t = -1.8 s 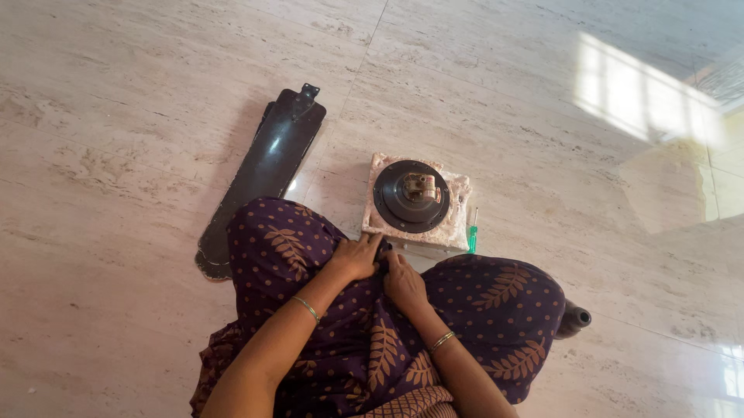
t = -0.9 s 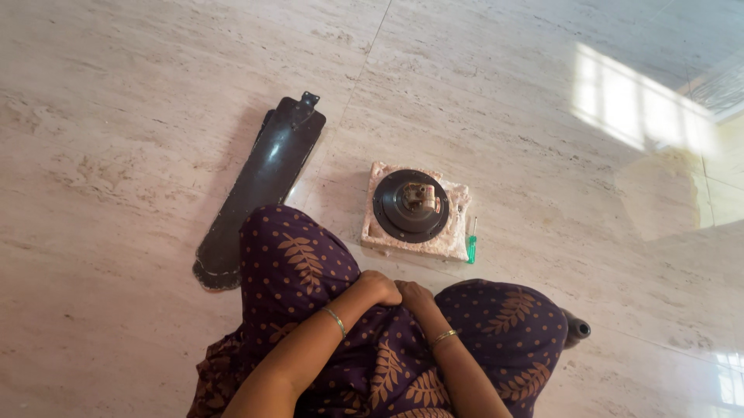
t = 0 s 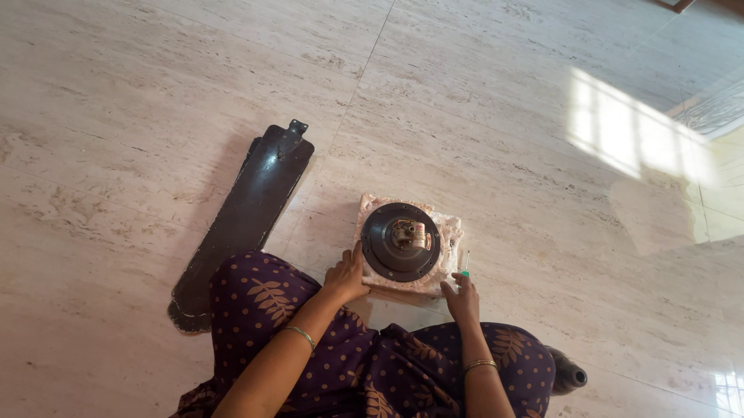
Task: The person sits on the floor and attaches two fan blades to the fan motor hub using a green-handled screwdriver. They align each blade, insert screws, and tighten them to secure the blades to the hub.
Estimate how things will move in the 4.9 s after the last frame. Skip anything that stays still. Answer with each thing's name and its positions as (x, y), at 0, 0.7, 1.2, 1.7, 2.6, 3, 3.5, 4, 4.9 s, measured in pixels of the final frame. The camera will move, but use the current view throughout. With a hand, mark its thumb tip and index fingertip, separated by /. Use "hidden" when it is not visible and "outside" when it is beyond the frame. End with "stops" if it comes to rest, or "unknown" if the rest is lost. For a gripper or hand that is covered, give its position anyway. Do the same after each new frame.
left hand: (366, 294)/(357, 241) (360, 290)/(359, 236) (364, 299)/(350, 242) (369, 294)/(353, 238) (301, 233)/(270, 188) (285, 235)/(246, 197) (287, 238)/(245, 198) (291, 233)/(241, 192) (286, 229)/(243, 186)
right hand: (443, 282)/(455, 274) (444, 292)/(452, 282) (433, 310)/(449, 292) (439, 304)/(449, 292) (448, 303)/(464, 287) (448, 306)/(466, 298) (439, 313)/(466, 301) (438, 314)/(468, 303) (437, 320)/(467, 306)

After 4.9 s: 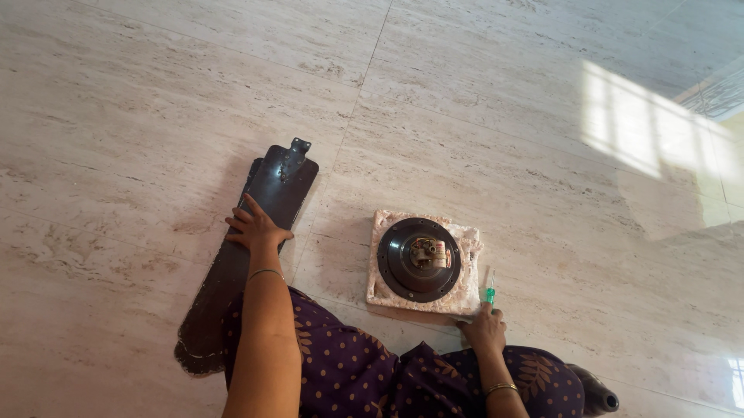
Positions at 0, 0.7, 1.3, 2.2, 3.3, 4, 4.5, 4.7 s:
dark fan blade: (249, 246) (259, 247) (246, 258) (265, 264) (268, 266) (270, 265) (262, 269) (252, 270)
left hand: (293, 237)/(244, 194) (305, 259)/(281, 193) (280, 290)/(297, 219) (283, 283)/(305, 224) (333, 297)/(336, 228) (348, 291)/(350, 223) (343, 292)/(348, 222) (334, 293)/(340, 224)
right hand: (454, 324)/(484, 308) (450, 317)/(478, 302) (460, 313)/(478, 290) (452, 311)/(470, 292) (449, 312)/(464, 293) stops

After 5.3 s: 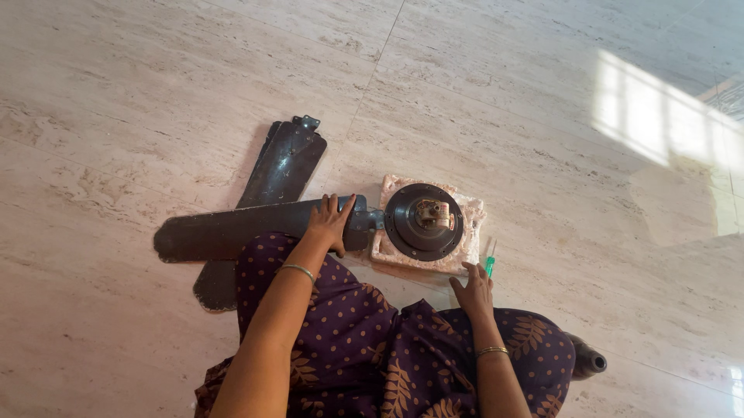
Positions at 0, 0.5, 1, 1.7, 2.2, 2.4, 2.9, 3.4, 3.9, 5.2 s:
dark fan blade: (266, 229) (276, 228) (287, 229) (292, 228) (294, 230) (294, 230) (293, 229) (293, 229) (292, 230) (277, 233)
left hand: (341, 259)/(352, 194) (347, 261)/(360, 195) (362, 261)/(372, 196) (369, 259)/(378, 199) (372, 261)/(379, 205) (371, 262)/(379, 207) (371, 262)/(380, 208) (370, 261)/(380, 208) (374, 258)/(384, 212) (364, 257)/(378, 213)

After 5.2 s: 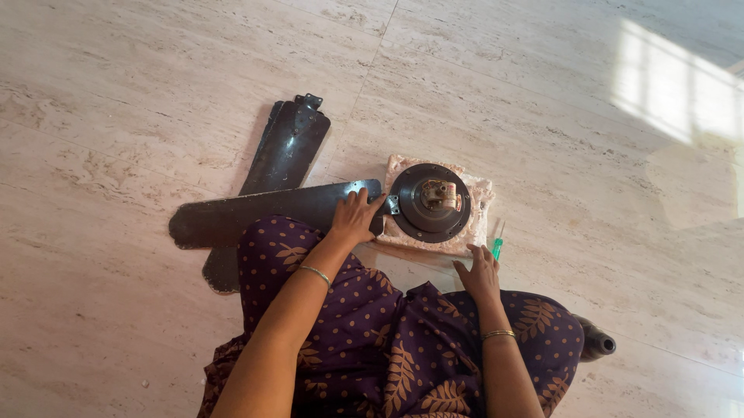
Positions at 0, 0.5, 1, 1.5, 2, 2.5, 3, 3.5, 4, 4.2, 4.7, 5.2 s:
small metal screw: hidden hidden hidden (489, 229) (481, 247) (471, 269) (469, 268) stops
left hand: (369, 239)/(384, 195) (368, 237)/(384, 195) (367, 242)/(381, 200) (367, 244)/(382, 200) (367, 240)/(377, 194) (336, 243)/(335, 177) (336, 242)/(347, 178) (333, 242)/(346, 178) (329, 241)/(346, 180) (332, 242)/(347, 179) (334, 243)/(353, 183) (347, 246)/(370, 188)
right hand: (455, 263)/(470, 245) (465, 249)/(480, 234) (480, 216)/(479, 205) (481, 217)/(483, 214) (480, 231)/(483, 229) (458, 256)/(461, 252) (454, 255)/(458, 253) (452, 257)/(454, 253) stops

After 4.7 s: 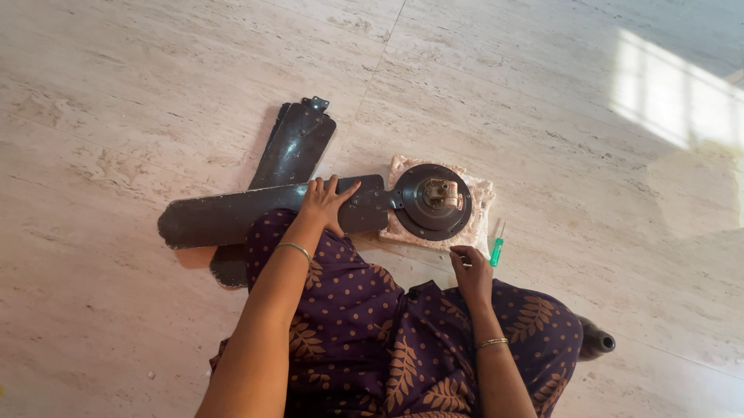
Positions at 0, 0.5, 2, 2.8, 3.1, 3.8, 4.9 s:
dark fan blade: (279, 212) (295, 212) (275, 208) (276, 217) stops
left hand: (338, 241)/(358, 182) (351, 244)/(374, 188) (335, 241)/(362, 187) stops

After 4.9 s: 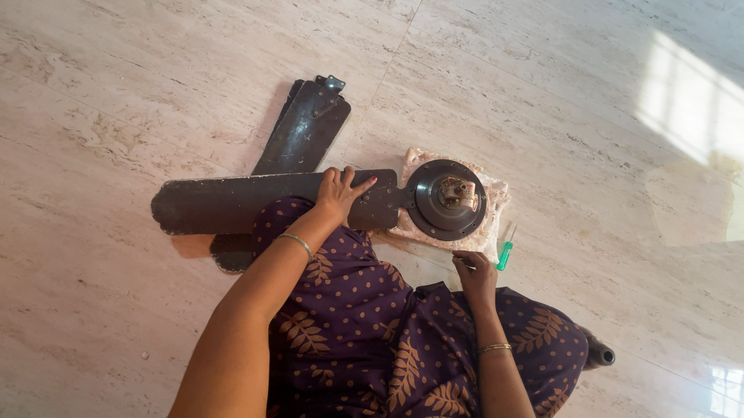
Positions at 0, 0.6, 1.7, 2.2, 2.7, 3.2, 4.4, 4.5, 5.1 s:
left hand: (346, 236)/(373, 179) (342, 231)/(373, 178) (341, 220)/(372, 179) (341, 227)/(370, 181) (340, 223)/(371, 181) (337, 221)/(371, 180) (339, 225)/(370, 183) (339, 221)/(371, 181) (342, 228)/(374, 184)
right hand: (455, 259)/(456, 252) (452, 249)/(455, 242) (413, 205)/(411, 200) (410, 212)/(409, 202) (409, 210)/(412, 208) (412, 205)/(411, 204) (399, 205)/(414, 204) (402, 207)/(415, 206) (413, 208)/(418, 207)

